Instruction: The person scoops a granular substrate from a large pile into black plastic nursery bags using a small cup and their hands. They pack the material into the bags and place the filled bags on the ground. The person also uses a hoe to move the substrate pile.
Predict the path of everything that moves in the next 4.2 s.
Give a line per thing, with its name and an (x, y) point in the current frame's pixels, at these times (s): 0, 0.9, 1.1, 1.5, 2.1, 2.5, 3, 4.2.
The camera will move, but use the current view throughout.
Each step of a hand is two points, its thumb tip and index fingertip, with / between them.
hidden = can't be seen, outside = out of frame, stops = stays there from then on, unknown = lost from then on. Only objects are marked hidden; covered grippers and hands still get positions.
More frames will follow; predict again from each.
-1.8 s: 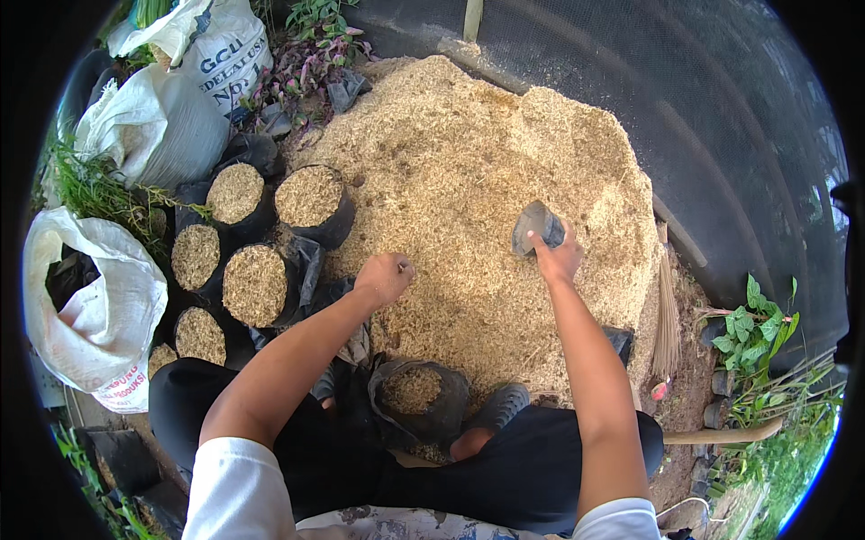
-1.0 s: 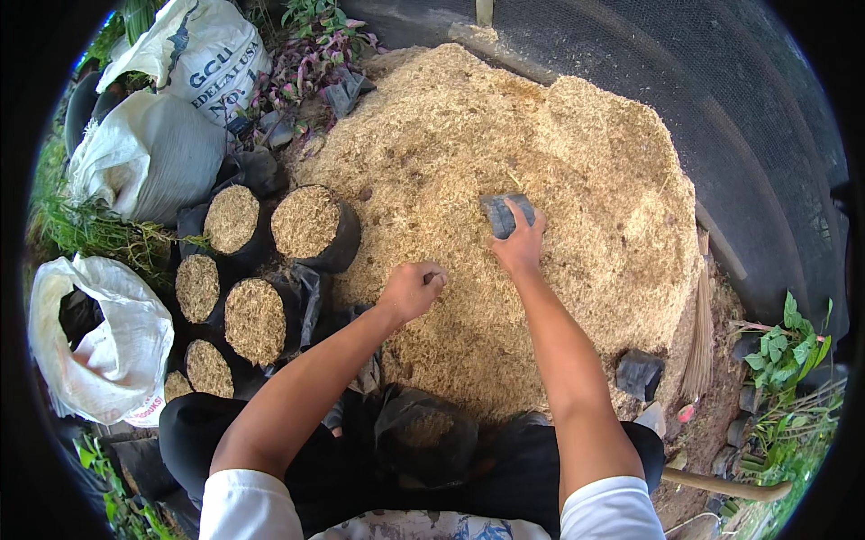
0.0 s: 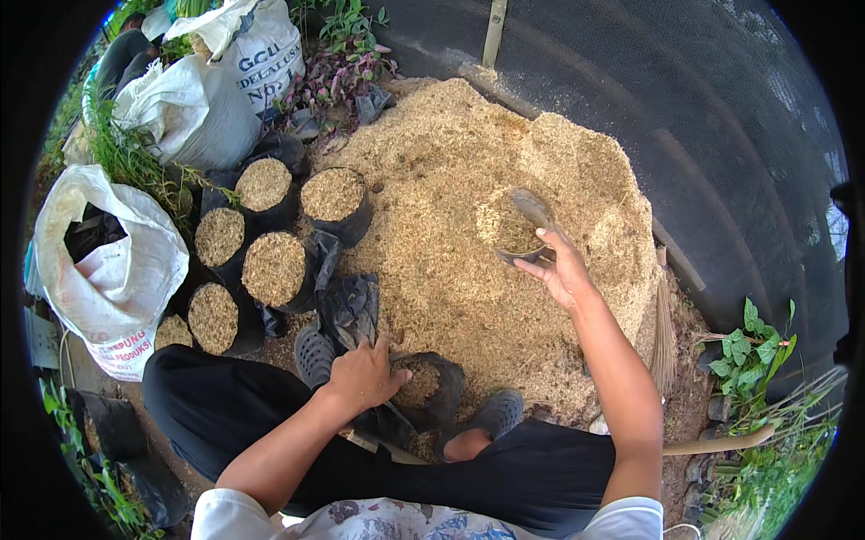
small gray plastic cup: (522, 225) (437, 358) (436, 356) (438, 355) (439, 353) (443, 343) (533, 305) (547, 333)
black plastic nursery bag: (420, 391) (406, 391) (406, 391) (408, 390) (413, 390) (414, 381) (422, 383) (438, 370)
left hand: (407, 375)/(380, 348) (389, 340)/(376, 351) (389, 338)/(376, 351) (389, 338)/(377, 350) (387, 380)/(368, 350) (368, 376)/(360, 343) (380, 381)/(367, 356) (402, 381)/(380, 391)
right hand: (540, 232)/(539, 224) (444, 403)/(439, 345) (443, 403)/(438, 344) (447, 401)/(437, 345) (451, 398)/(440, 344) (455, 388)/(450, 332) (527, 313)/(560, 306) (481, 351)/(477, 332)

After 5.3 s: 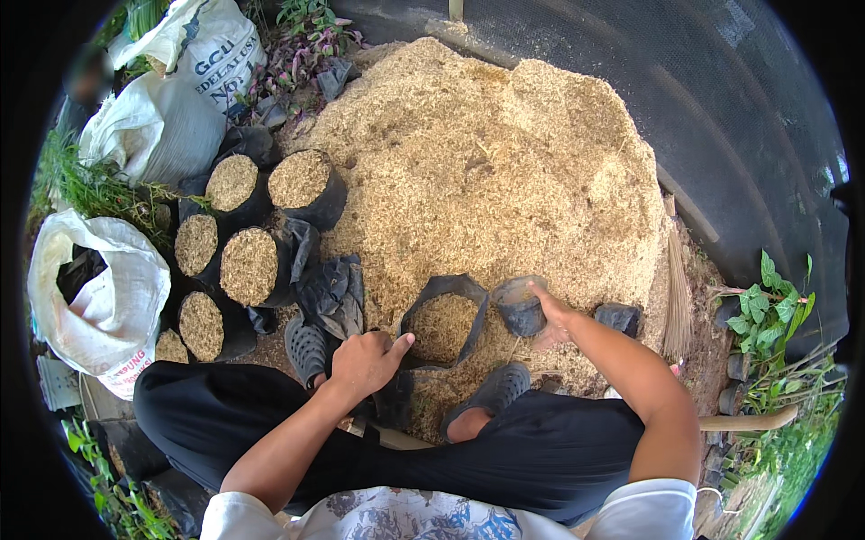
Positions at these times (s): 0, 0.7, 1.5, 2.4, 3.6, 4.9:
small gray plastic cup: (520, 305) (526, 158) (478, 157) (504, 150) (455, 178) (488, 289)
left hand: (411, 337)/(382, 357) (401, 336)/(388, 326) (415, 330)/(404, 324) (418, 332)/(407, 324) (419, 330)/(410, 322) (402, 299)/(397, 299)
right hand: (528, 281)/(537, 293) (516, 185)/(530, 143) (477, 183)/(484, 147) (490, 176)/(518, 145) (450, 171)/(470, 173) (485, 304)/(513, 255)

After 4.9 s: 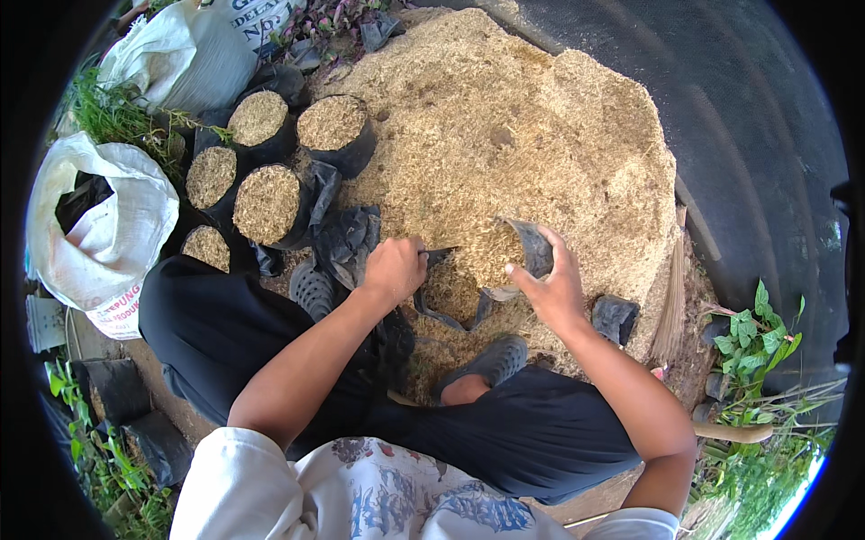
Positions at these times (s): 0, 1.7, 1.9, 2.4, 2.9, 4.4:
small gray plastic cup: (519, 256) (545, 239) (576, 263) (587, 270) stops
black plastic nursery bag: (453, 288) (461, 288) (459, 284) (460, 284) (447, 266) (452, 268)
left hand: (421, 256)/(415, 255) (427, 264)/(417, 261) (429, 287)/(401, 283) (422, 296)/(400, 309) (410, 284)/(390, 295) (412, 288)/(396, 289)
right hand: (507, 272)/(539, 230) (556, 244)/(563, 231) (580, 267)/(577, 271) (521, 273)/(528, 292) (500, 281)/(513, 285) (493, 259)/(503, 257)

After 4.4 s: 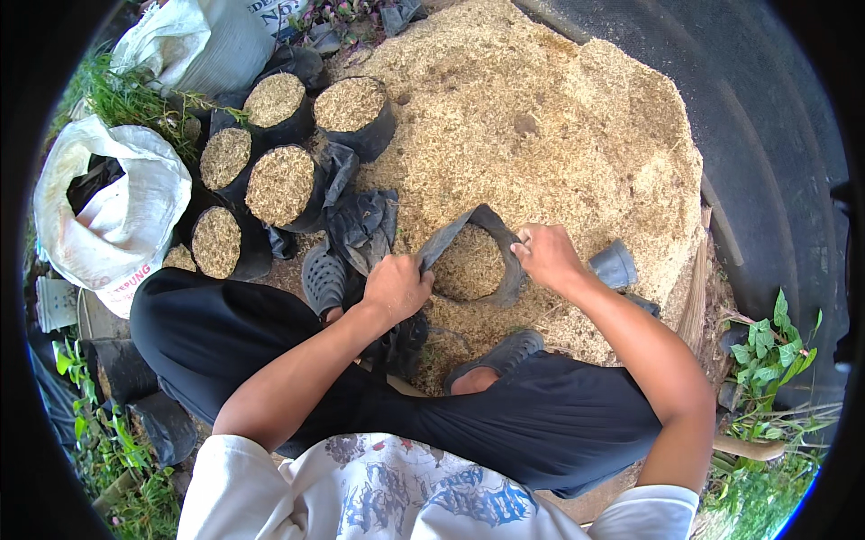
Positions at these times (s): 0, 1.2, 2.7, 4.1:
black plastic nursery bag: (470, 256) (470, 265) (479, 253) (490, 245)
left hand: (427, 276)/(411, 276) (448, 293)/(428, 324) (443, 260)/(426, 271) (465, 242)/(438, 249)
right hand: (513, 250)/(523, 248) (502, 239)/(513, 230) (517, 254)/(535, 263) (501, 253)/(540, 272)

